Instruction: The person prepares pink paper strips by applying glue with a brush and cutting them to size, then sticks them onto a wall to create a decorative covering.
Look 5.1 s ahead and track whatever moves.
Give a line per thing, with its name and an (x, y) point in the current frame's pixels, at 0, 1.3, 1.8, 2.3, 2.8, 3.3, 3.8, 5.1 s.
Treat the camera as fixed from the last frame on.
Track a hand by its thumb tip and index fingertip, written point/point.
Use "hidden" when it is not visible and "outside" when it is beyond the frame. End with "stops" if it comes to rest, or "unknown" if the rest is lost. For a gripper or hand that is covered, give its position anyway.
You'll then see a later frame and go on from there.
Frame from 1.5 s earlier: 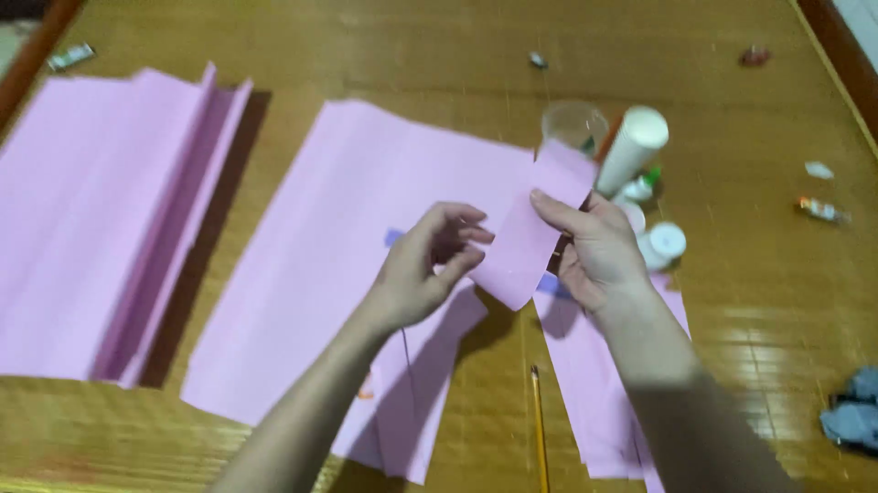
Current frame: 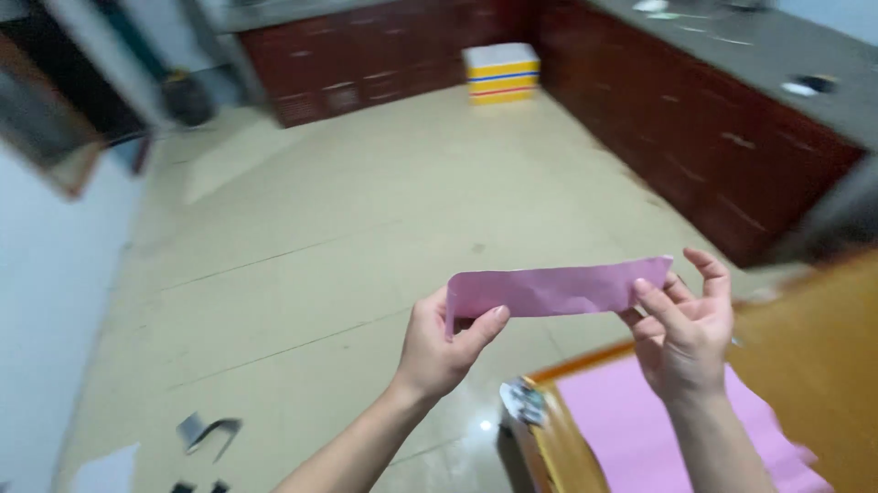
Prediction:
pink paper strip: (556, 290) (75, 56) outside outside outside outside outside outside
left hand: (503, 310)/(504, 297) (84, 90)/(76, 99) outside outside outside outside outside outside
right hand: (640, 288)/(690, 255) (72, 30)/(69, 15) (21, 11)/(12, 3) outside outside outside outside outside

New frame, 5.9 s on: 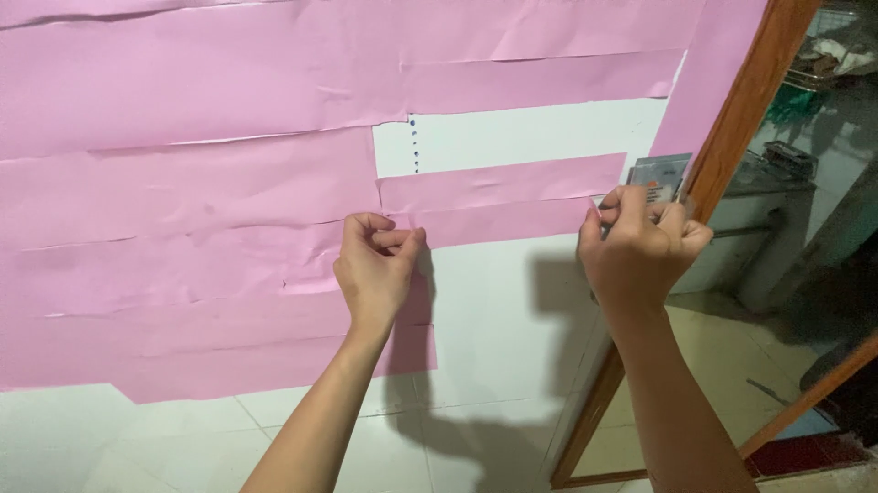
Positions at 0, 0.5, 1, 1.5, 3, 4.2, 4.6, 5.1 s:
left hand: (419, 237)/(391, 228) (419, 236)/(394, 229) (419, 237)/(397, 232) (423, 244)/(442, 238) (426, 249)/(443, 236) (420, 253)/(443, 231) (420, 252)/(442, 233) (424, 260)/(441, 238)
right hand: (599, 203)/(615, 208) (598, 197)/(616, 210) (600, 207)/(610, 207) (590, 223)/(596, 223) (524, 241)/(585, 204) (535, 228)/(586, 198) (540, 202)/(601, 182) (534, 201)/(592, 174)

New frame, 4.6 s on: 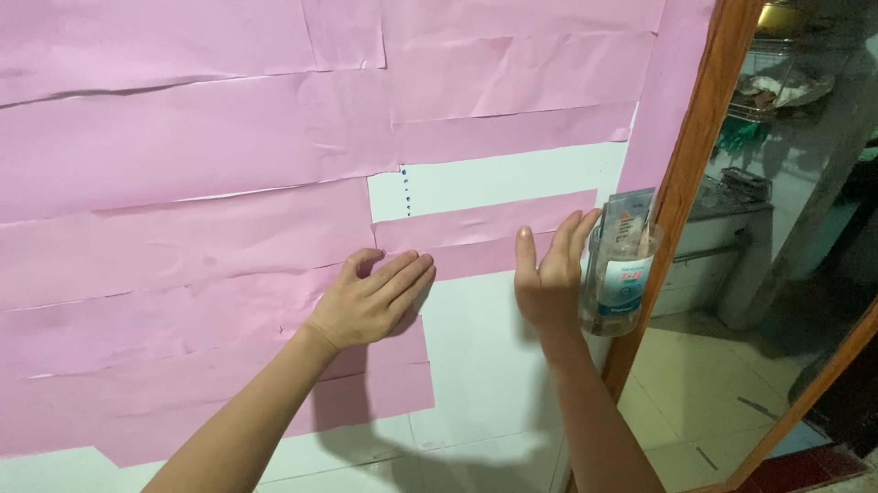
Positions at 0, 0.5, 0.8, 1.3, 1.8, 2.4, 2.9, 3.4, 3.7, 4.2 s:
left hand: (415, 290)/(435, 270) (419, 297)/(434, 275) (409, 298)/(424, 276) (381, 260)/(393, 235) (380, 270)/(392, 236) (379, 267)/(391, 233) (378, 266)/(389, 233) (381, 260)/(391, 231) (411, 243)/(416, 205) (402, 207)/(403, 160)
right hand: (523, 236)/(577, 214) (518, 236)/(569, 208) (519, 233)/(576, 204) (511, 236)/(569, 200) (507, 232)/(567, 198) (520, 220)/(574, 198) (525, 168)/(594, 136) (540, 163)/(602, 133) (534, 195)/(596, 144) (555, 189)/(608, 133)

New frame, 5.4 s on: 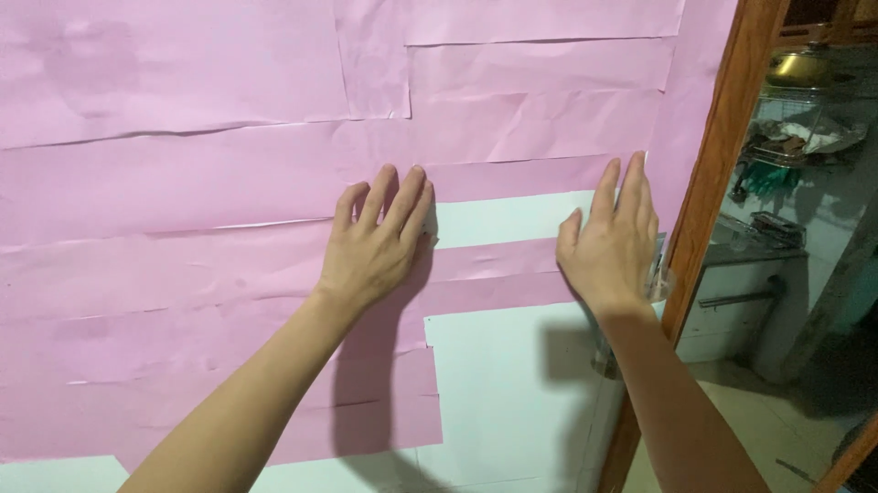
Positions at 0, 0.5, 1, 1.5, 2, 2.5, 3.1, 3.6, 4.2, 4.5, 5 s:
left hand: (424, 226)/(429, 184) (429, 232)/(430, 183) (429, 237)/(430, 184) (431, 238)/(432, 186) (431, 241)/(434, 188) (419, 240)/(428, 197) (419, 242)/(428, 202) (390, 211)/(412, 190) (401, 206)/(417, 190) (401, 219)/(400, 233) (407, 241)/(418, 208)
right hand: (578, 215)/(612, 164) (565, 233)/(618, 184) (562, 231)/(628, 186) (556, 232)/(617, 176) (558, 234)/(619, 180) (592, 243)/(627, 186) (591, 251)/(623, 184) (600, 253)/(622, 181) (602, 255)/(620, 185) (607, 254)/(623, 186) (613, 258)/(627, 196)

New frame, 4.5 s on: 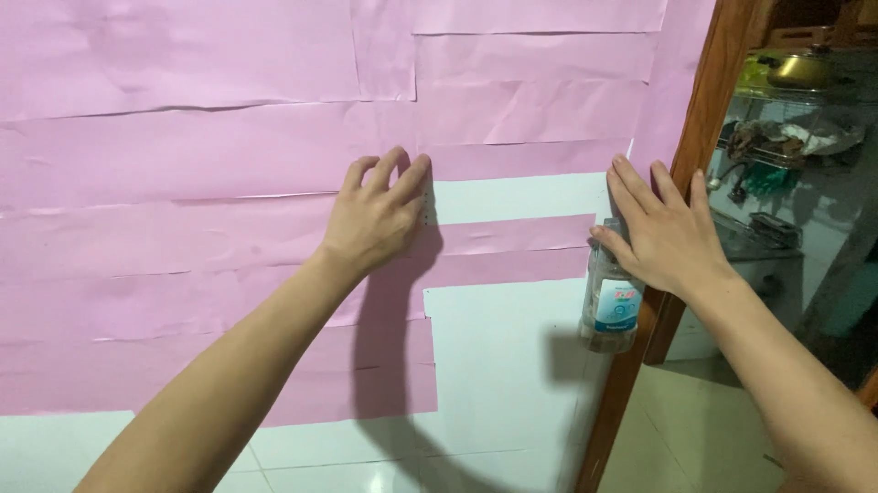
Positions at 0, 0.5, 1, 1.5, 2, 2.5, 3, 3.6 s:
left hand: (406, 191)/(404, 205) (410, 216)/(421, 186) (404, 226)/(421, 197) (408, 225)/(429, 189) (429, 214)/(433, 176) stops
right hand: (594, 232)/(610, 169) (599, 236)/(614, 180) (580, 231)/(601, 179) (571, 229)/(599, 177) (597, 165)/(677, 103) (620, 149)/(671, 101) (616, 149)/(663, 100) (621, 152)/(653, 107)

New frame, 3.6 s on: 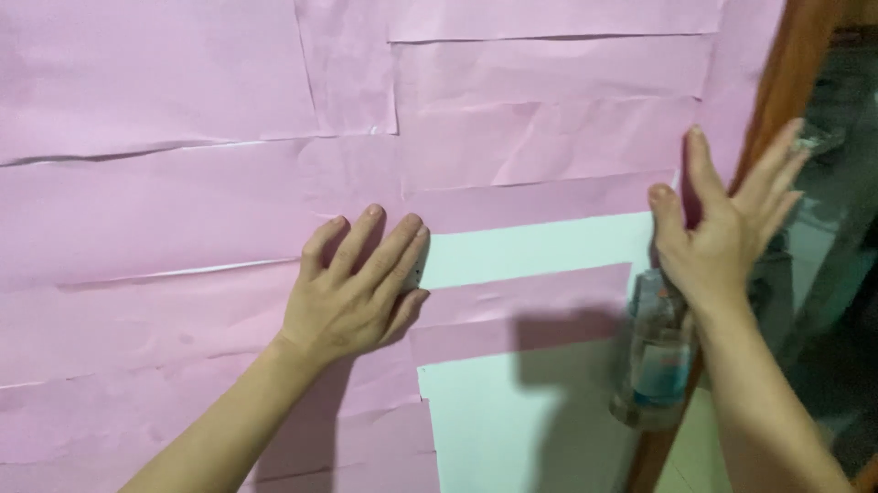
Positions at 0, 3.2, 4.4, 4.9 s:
left hand: (425, 288)/(424, 232) (418, 223)/(398, 219) (407, 219)/(355, 203) (409, 220)/(366, 212)
right hand: (654, 184)/(690, 127) (656, 193)/(699, 141) (657, 193)/(712, 140) (600, 243)/(633, 184)

